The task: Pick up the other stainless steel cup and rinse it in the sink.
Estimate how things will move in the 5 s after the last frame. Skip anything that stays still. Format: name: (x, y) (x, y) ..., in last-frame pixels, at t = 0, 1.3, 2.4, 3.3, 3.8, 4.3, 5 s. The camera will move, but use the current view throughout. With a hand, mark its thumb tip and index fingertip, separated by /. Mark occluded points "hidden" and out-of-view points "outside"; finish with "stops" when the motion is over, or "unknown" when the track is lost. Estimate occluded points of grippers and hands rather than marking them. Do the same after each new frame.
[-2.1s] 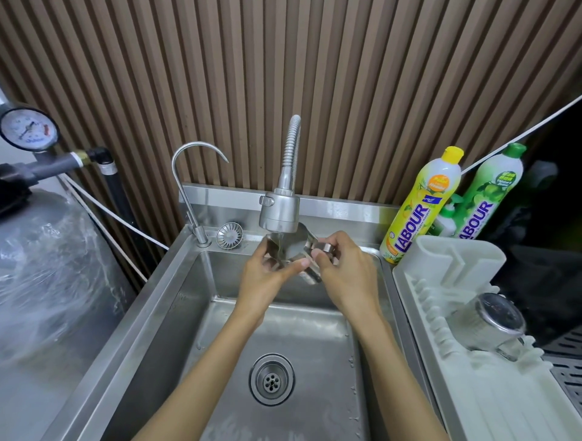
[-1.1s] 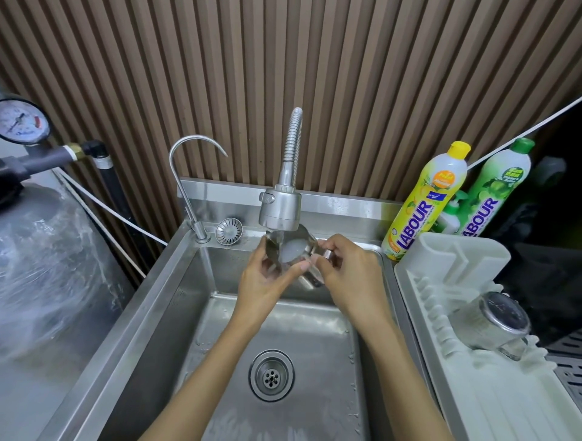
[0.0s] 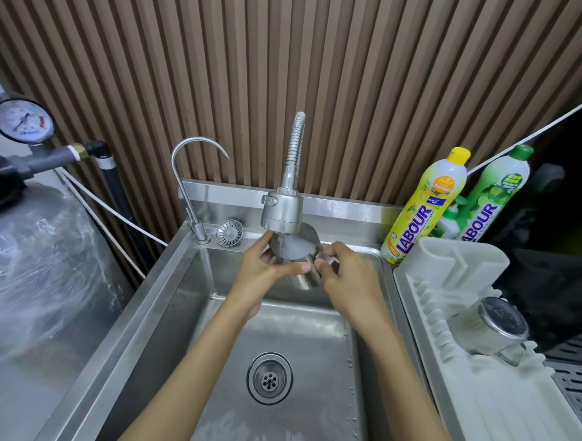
stainless steel cup with handle: (298, 256) (276, 241) (272, 236) (285, 246) (264, 272) (299, 241) (269, 275)
left hand: (311, 274)/(296, 237) (299, 257)/(272, 204) (298, 257)/(269, 201) (308, 265)/(284, 232) (307, 255)/(260, 234) (316, 263)/(295, 230) (296, 261)/(265, 242)
right hand: (319, 256)/(318, 256) (295, 253)/(298, 257) (297, 247)/(302, 257) (312, 250)/(318, 258) (296, 254)/(291, 262) (320, 243)/(326, 251) (296, 255)/(301, 269)

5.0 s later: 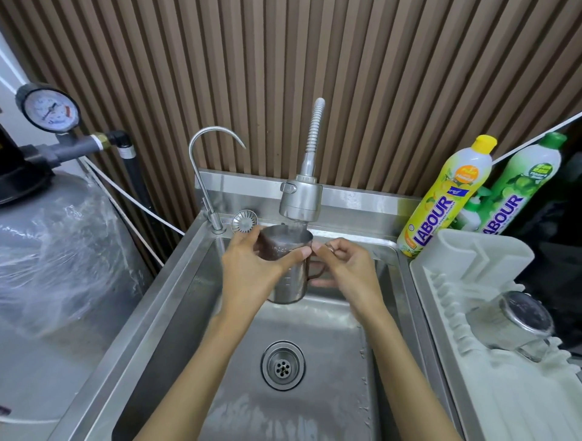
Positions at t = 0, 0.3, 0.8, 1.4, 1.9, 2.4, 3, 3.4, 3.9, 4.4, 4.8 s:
stainless steel cup with handle: (286, 263) (303, 270) (316, 255) (304, 262) (297, 246) (313, 278) (293, 240) (304, 266) (295, 235) (313, 273) (299, 231)
left hand: (314, 249)/(282, 231) (309, 278)/(299, 265) (298, 284)/(284, 273) (313, 291)/(302, 270) (316, 262)/(289, 219) (327, 266)/(305, 260) (312, 256)/(285, 205) (324, 247)/(301, 244) (319, 251)/(288, 202) (325, 257)/(308, 261) (317, 251)/(290, 207)
right hand: (313, 244)/(318, 257) (312, 251)/(318, 258) (309, 262)/(306, 246) (323, 257)/(328, 256) (322, 251)/(331, 259) (331, 247)/(343, 264) (316, 250)/(320, 258) (328, 235)/(337, 252) (321, 240)/(330, 248) (331, 241)/(342, 257) (325, 242)/(335, 248)

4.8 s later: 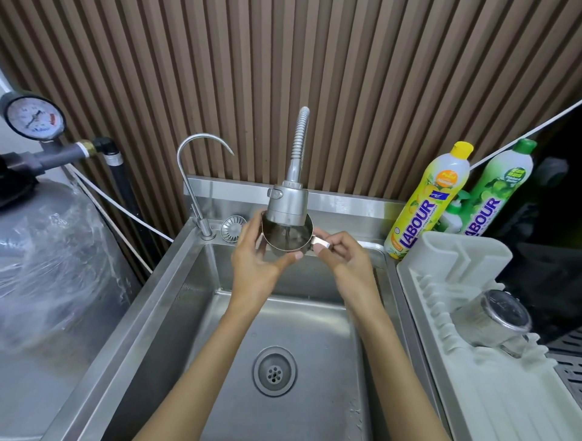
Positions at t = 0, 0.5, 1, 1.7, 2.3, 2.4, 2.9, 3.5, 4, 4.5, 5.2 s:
stainless steel cup with handle: (287, 235) (292, 272) (288, 236) (308, 268) (277, 239) (277, 244) (309, 257) (278, 250) (305, 251) (280, 241) (290, 231)
left hand: (305, 255)/(278, 213) (313, 253)/(294, 245) (308, 257)/(279, 215) (315, 265)/(304, 248) (297, 259)/(275, 208) (305, 256)/(267, 209) (322, 272)/(305, 242) (312, 253)/(266, 216) (312, 266)/(302, 239) (310, 250)/(267, 205) (309, 252)/(285, 214)
right hand: (313, 245)/(323, 252) (318, 245)/(325, 259) (313, 248)/(321, 254) (320, 241)/(332, 251) (302, 256)/(307, 262) (306, 251)/(307, 260) (322, 240)/(334, 248) (309, 249)/(308, 256) (322, 241)/(331, 250) (309, 245)/(307, 251) (318, 236)/(326, 242)

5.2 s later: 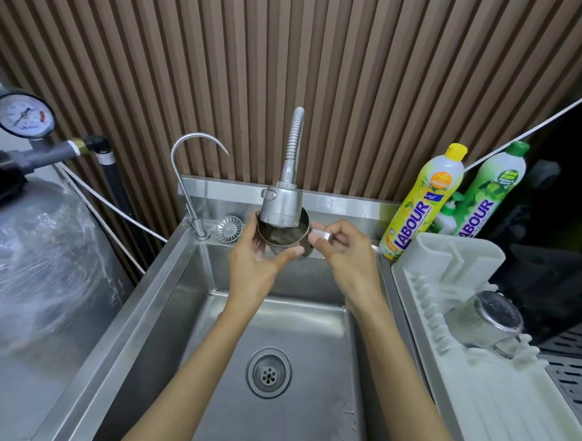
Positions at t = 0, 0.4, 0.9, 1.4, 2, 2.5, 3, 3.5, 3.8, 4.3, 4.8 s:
stainless steel cup with handle: (284, 232) (268, 255) (301, 246) (271, 258) (292, 231) (277, 262) (300, 243) (271, 248) (285, 272) (285, 239) (286, 267)
left hand: (303, 254)/(279, 215) (306, 249)/(262, 227) (307, 259)/(298, 231) (306, 255)/(264, 227) (303, 254)/(287, 221) (306, 252)/(281, 231) (309, 266)/(297, 231) (301, 259)/(274, 221) (305, 256)/(288, 244) (303, 260)/(276, 217) (304, 256)/(285, 235)
right hand: (312, 237)/(320, 244) (301, 246)/(297, 256) (317, 238)/(328, 249) (301, 253)/(301, 261) (315, 240)/(322, 247) (303, 244)/(311, 255) (317, 239)/(327, 248) (300, 252)/(303, 261) (309, 244)/(319, 260) (307, 242)/(318, 249) (312, 244)/(320, 261)

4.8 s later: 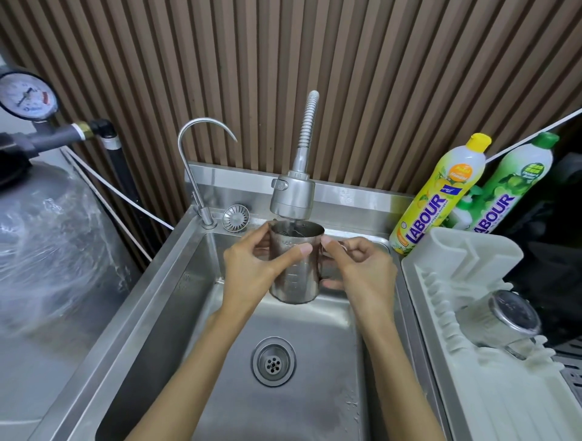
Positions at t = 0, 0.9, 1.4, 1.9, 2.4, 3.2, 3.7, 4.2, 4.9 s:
stainless steel cup with handle: (296, 261) (276, 251) (299, 245) (280, 242) (309, 248) (289, 270) (293, 246) (306, 233) (287, 230)
left hand: (315, 250)/(295, 228) (308, 244)/(277, 221) (304, 263)/(292, 223) (307, 250)/(284, 206) (304, 261)/(301, 230) (300, 264)/(285, 245) (289, 282)/(279, 278) (303, 279)/(290, 271) (311, 244)/(272, 196)
right hand: (323, 237)/(331, 255) (310, 238)/(311, 248) (316, 236)/(330, 248) (312, 238)/(317, 248) (325, 235)/(337, 247) (311, 243)/(321, 254) (289, 248)/(283, 235) (300, 254)/(289, 246) (315, 232)/(323, 240)

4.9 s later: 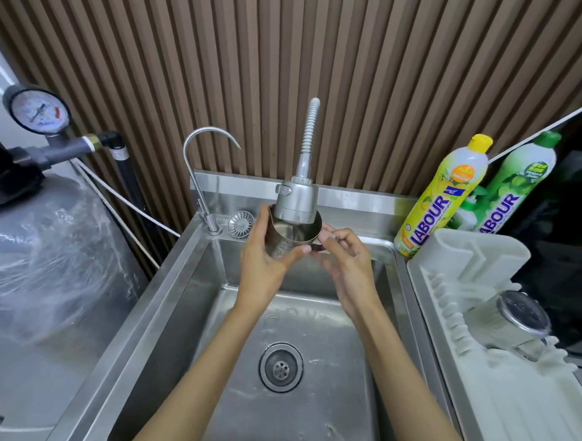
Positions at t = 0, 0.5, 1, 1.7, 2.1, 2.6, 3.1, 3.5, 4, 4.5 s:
stainless steel cup with handle: (292, 235) (314, 258) (291, 238) (294, 230) (288, 263) (299, 231) (290, 268) (310, 244) (288, 262) (311, 242)
left hand: (316, 248)/(277, 201) (322, 265)/(306, 248) (310, 255)/(277, 202) (317, 253)/(292, 210) (322, 260)/(273, 226) (321, 258)/(298, 216) (323, 257)/(279, 231) (325, 268)/(309, 237) (324, 253)/(277, 226) (322, 261)/(307, 235)
right hand: (320, 236)/(328, 244) (328, 238)/(342, 251) (315, 245)/(321, 256) (319, 240)/(332, 248) (317, 253)/(320, 265) (327, 242)/(338, 249) (318, 251)/(322, 263) (331, 245)/(339, 249) (316, 250)/(319, 262) (333, 237)/(342, 245)

